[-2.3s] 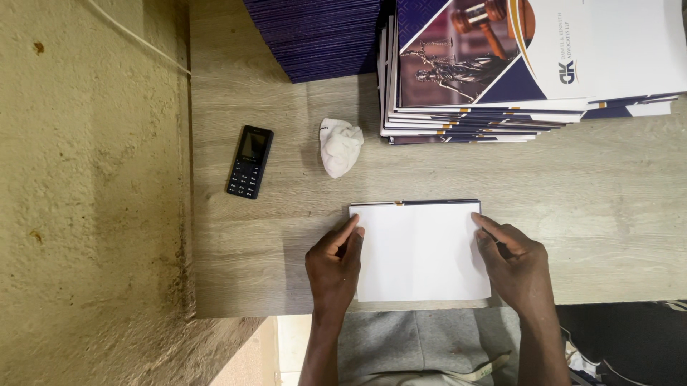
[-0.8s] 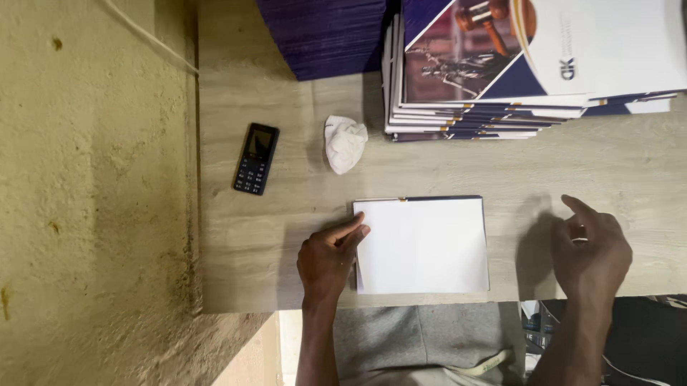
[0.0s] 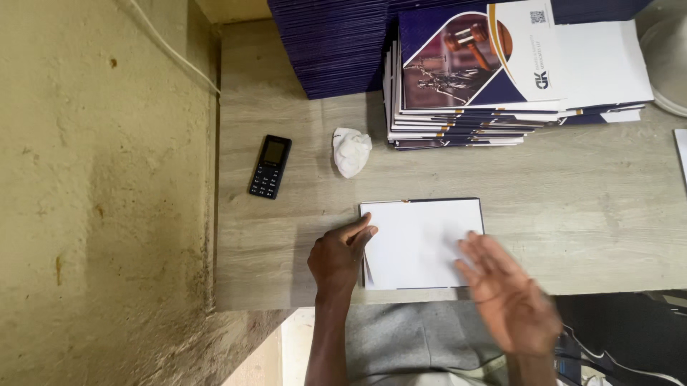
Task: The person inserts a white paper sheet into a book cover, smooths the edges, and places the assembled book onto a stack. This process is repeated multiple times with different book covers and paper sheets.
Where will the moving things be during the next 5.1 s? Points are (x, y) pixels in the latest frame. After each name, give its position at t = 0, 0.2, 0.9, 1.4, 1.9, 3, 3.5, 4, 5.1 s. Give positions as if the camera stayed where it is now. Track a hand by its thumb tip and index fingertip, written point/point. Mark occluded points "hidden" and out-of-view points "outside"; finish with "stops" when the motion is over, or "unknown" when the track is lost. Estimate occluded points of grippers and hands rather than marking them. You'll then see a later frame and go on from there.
crumpled white cloth: (351, 152) (351, 152) (383, 223) (375, 212) (443, 198) (419, 274) (510, 197) (477, 216) (310, 263)
printed purple book cover: (422, 243) (422, 243) (422, 243) (422, 243) (422, 243) (422, 243) (422, 243) (422, 243) (433, 253)
white paper sheet: (422, 244) (425, 245) (407, 260) (407, 260) (407, 260) (407, 260) (407, 260) (407, 260) (442, 263)
left hand: (374, 230)/(370, 222) (375, 231)/(369, 222) (506, 285)/(480, 247) (511, 286)/(467, 226) (402, 261)/(398, 221) (397, 245)/(377, 204) (400, 242)/(377, 205) (397, 240)/(381, 204) (316, 260)/(318, 248)
right hand: (521, 283)/(479, 241) (372, 319)/(351, 295) (378, 250)/(362, 228) (371, 227)/(365, 222) (428, 214)/(426, 195) (406, 284)/(423, 265) (507, 199)/(519, 195) (479, 235)/(485, 225) (422, 309)/(428, 270)

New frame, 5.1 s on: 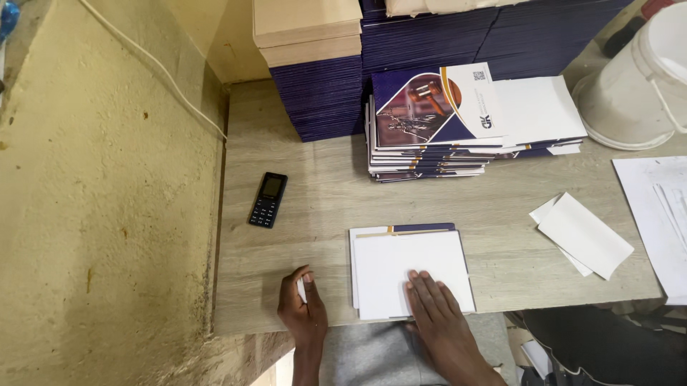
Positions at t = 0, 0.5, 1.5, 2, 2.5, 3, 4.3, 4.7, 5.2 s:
crumpled white cloth: (303, 288) (307, 291) (316, 297) (308, 285) stops
printed purple book cover: (413, 276) (575, 219) (544, 116) stops
white paper sheet: (582, 235) (582, 235) (582, 235) (517, 254) (429, 289) (402, 267) (399, 242) stops
left hand: (308, 283)/(309, 273) (313, 281)/(314, 275) (297, 290)/(326, 285) (431, 293)/(429, 288) (421, 289)/(425, 298) (348, 277)/(358, 271) (353, 262)/(359, 247) stops
right hand: (407, 331)/(408, 291) (593, 265)/(590, 288) (568, 220)/(578, 211) (532, 263)/(535, 237) (445, 314)/(446, 313) (464, 276)/(456, 267) (461, 263)/(454, 240) stops

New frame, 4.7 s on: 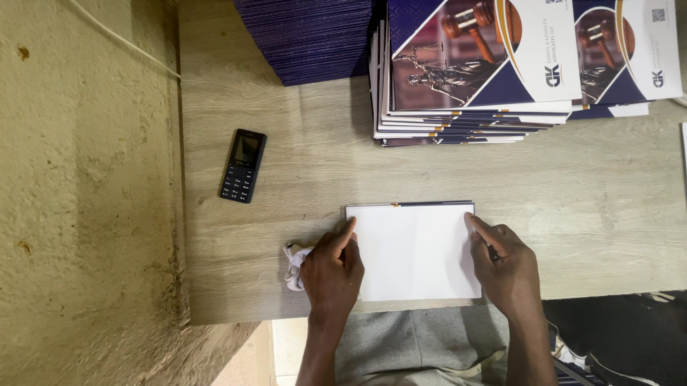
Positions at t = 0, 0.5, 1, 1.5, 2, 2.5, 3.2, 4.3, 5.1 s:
crumpled white cloth: (294, 266) (294, 266) (294, 266) (294, 266) (294, 266) (295, 313) (366, 237) (440, 207) (406, 269)
white paper sheet: (414, 252) (414, 253) (411, 256) (416, 265) (413, 324) stops
left hand: (349, 245)/(356, 226) (350, 244)/(356, 226) (356, 244)/(355, 229) (357, 243)/(354, 230) (317, 269)/(294, 246) (273, 308)/(274, 295) (462, 260)/(463, 241) (404, 263)/(374, 218) (389, 265)/(376, 221)
right hand: (478, 248)/(472, 219) (478, 247)/(473, 220) (493, 239)/(493, 207) (553, 277)/(549, 254) (370, 381)/(344, 362) (347, 381)/(342, 298) (365, 259)/(361, 246) (434, 220)/(444, 210) (402, 285)/(408, 268)

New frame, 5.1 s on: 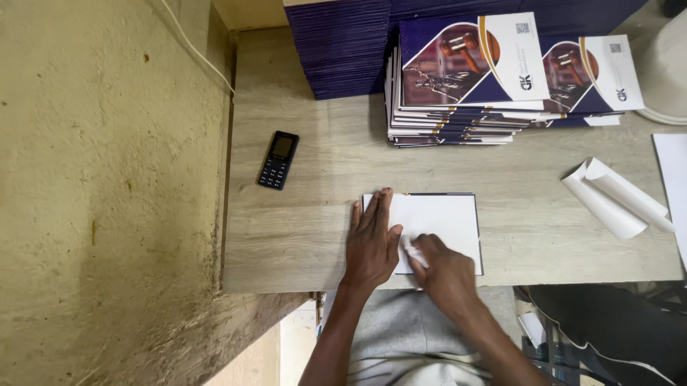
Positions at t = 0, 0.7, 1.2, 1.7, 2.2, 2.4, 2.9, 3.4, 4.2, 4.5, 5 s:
crumpled white cloth: (414, 252) (317, 248) (316, 245) (316, 242) (320, 242) (338, 235) (319, 240) stops
printed purple book cover: (422, 234) (422, 234) (478, 247) (597, 69) (588, 71) stops
white paper sheet: (428, 229) (428, 229) (482, 249) (599, 68) (588, 71) stops
white paper sheet: (616, 198) (616, 198) (616, 198) (616, 198) (616, 198) (609, 202) (514, 222) (463, 267) (422, 219) stops
left hand: (399, 232)/(389, 199) (299, 248)/(314, 240) (300, 244)/(318, 245) (303, 241)/(319, 243) (312, 238)/(320, 262) (322, 233)/(316, 211) (479, 247)/(502, 244) (426, 253)/(428, 254) (371, 227)/(379, 210) (373, 223)/(377, 209) (372, 223)/(373, 211)
right hand: (411, 263)/(416, 250) (388, 313)/(387, 269) (553, 291)/(527, 255) (651, 105)/(636, 82) (632, 147)/(655, 131) (632, 210)/(633, 204) (529, 257)/(495, 220) (498, 273)/(499, 270) (484, 236)/(475, 211) stops

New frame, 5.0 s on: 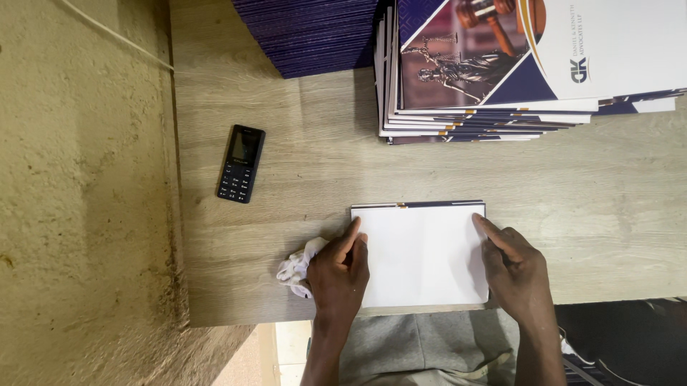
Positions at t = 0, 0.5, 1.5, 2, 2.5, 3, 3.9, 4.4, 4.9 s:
crumpled white cloth: (297, 267) (297, 267) (297, 267) (367, 281) (372, 232) (374, 209) (396, 233) (477, 292) (361, 309)
white paper sheet: (422, 255) (421, 256) (429, 282) (406, 339) stops
left hand: (360, 245)/(361, 227) (364, 242)/(361, 231) (368, 245)/(360, 229) (381, 327)/(374, 305) (483, 290)/(485, 249) (506, 288)/(485, 250) (398, 269)/(376, 225) (396, 265)/(371, 225) (340, 312)/(358, 299)
right hand: (489, 253)/(479, 222) (485, 252)/(481, 225) (358, 375)/(325, 330) (395, 335)/(386, 276) (371, 250)/(363, 228) (382, 220)/(374, 208) (408, 243)/(403, 238) (483, 311)/(490, 306) (378, 385)/(359, 331)

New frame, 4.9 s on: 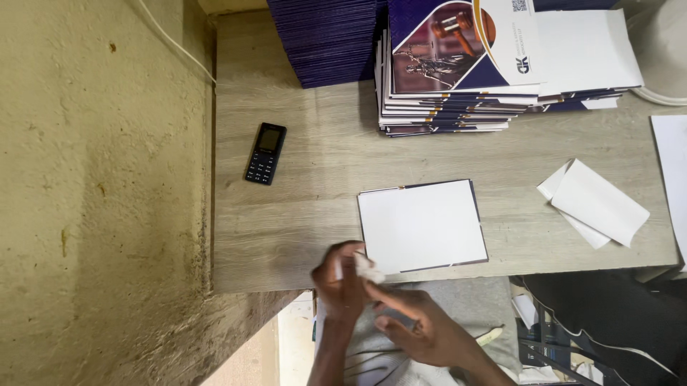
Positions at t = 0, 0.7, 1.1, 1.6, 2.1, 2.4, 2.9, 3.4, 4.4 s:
crumpled white cloth: (365, 268) (313, 256) (315, 254) (317, 254) (318, 258) (320, 228) (310, 236) stops
printed purple book cover: (422, 227) (424, 247) (528, 212) (596, 47) (582, 49) stops
white paper sheet: (422, 227) (424, 247) hidden hidden hidden hidden hidden hidden hidden
white paper sheet: (594, 203) (594, 203) (594, 203) (594, 203) (594, 203) (594, 205) (475, 266) (430, 259) (422, 210)
left hand: (347, 256)/(362, 250) (297, 242)/(309, 238) (302, 240)/(310, 238) (305, 239)/(311, 239) (297, 248)/(323, 247) (341, 228)/(328, 199) (465, 261)/(467, 267) (369, 247)/(353, 226) (370, 218)/(370, 208)
right hand: (380, 325)/(363, 286) (436, 292)/(418, 268) (592, 232)/(574, 233) (627, 67)/(608, 64) (607, 173)/(605, 158) (595, 199)/(609, 202) (476, 264)/(508, 207) (490, 247)/(497, 227) (470, 208)/(470, 200)

